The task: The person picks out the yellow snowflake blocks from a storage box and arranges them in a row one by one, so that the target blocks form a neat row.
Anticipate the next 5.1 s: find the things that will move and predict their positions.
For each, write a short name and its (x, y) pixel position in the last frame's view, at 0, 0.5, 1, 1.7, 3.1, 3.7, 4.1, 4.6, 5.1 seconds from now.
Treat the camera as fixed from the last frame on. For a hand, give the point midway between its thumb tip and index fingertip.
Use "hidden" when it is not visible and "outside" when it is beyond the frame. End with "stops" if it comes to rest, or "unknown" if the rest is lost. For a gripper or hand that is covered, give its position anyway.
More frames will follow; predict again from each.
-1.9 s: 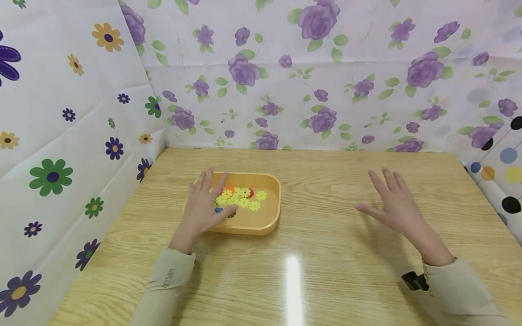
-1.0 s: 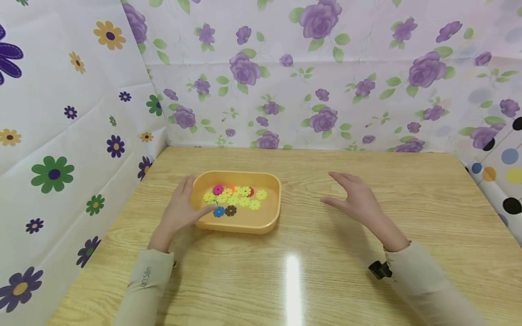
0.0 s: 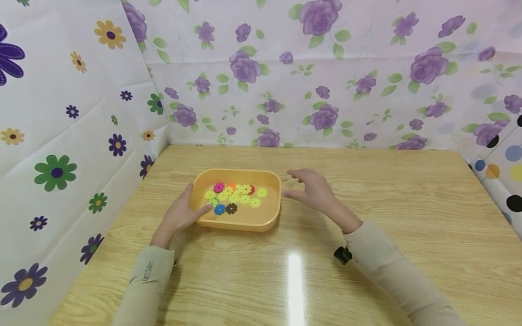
right hand: (281, 182) (265, 182) (253, 184) (242, 186) (240, 195) stops

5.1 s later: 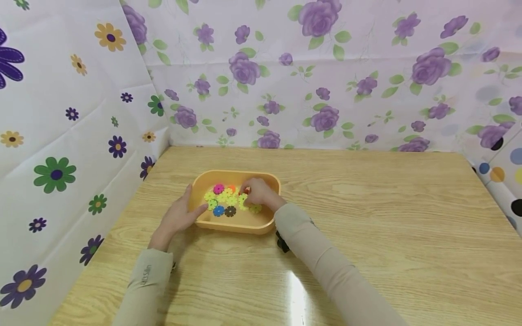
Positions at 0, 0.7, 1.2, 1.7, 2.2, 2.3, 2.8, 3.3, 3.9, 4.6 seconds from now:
yellow snowflake block: (242, 197) (240, 192) (246, 192) (257, 187) (272, 183) (275, 182) (288, 182) (296, 184) (302, 187) (303, 187)
right hand: (241, 199) (235, 192) (242, 191) (252, 187) (268, 181) (271, 180) (284, 181) (291, 183) (297, 185) (301, 179)

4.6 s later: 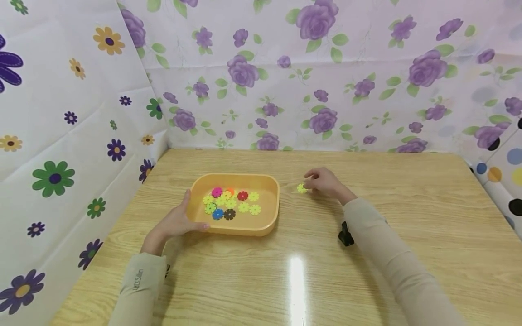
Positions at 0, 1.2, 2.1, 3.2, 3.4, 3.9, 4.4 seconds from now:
right hand: (300, 181) (269, 180) (242, 184) (231, 202) stops

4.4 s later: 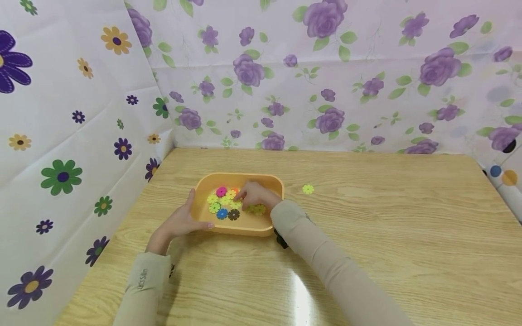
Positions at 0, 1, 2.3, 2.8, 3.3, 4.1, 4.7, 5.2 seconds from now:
yellow snowflake block: (237, 206) (238, 207) (234, 214) (232, 216) (230, 218) (230, 209) (231, 206) (240, 205)
right hand: (237, 204) (236, 205) (232, 206) (230, 212) (227, 215) (227, 209) (228, 205) (236, 203)

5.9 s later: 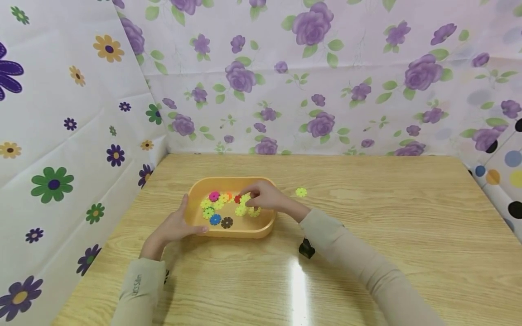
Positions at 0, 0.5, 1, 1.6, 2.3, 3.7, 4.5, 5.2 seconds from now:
yellow snowflake block: (245, 199) (259, 194) (272, 192) (289, 191) (307, 188) (314, 190) stops
right hand: (241, 199) (253, 192) (267, 189) (284, 188) (302, 186) (309, 189) (310, 185) (303, 179)

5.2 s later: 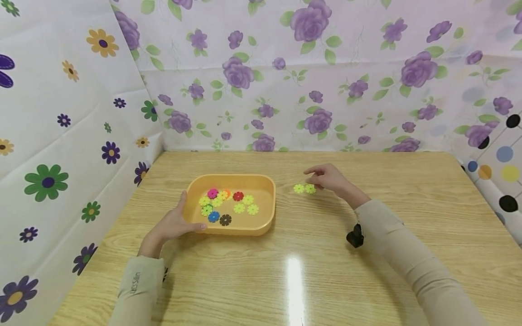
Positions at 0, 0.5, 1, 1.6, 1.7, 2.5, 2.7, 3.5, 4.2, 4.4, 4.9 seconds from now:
right hand: (301, 176) (287, 177) (271, 181) (249, 181) (246, 182) (237, 198) (237, 202) (238, 206) stops

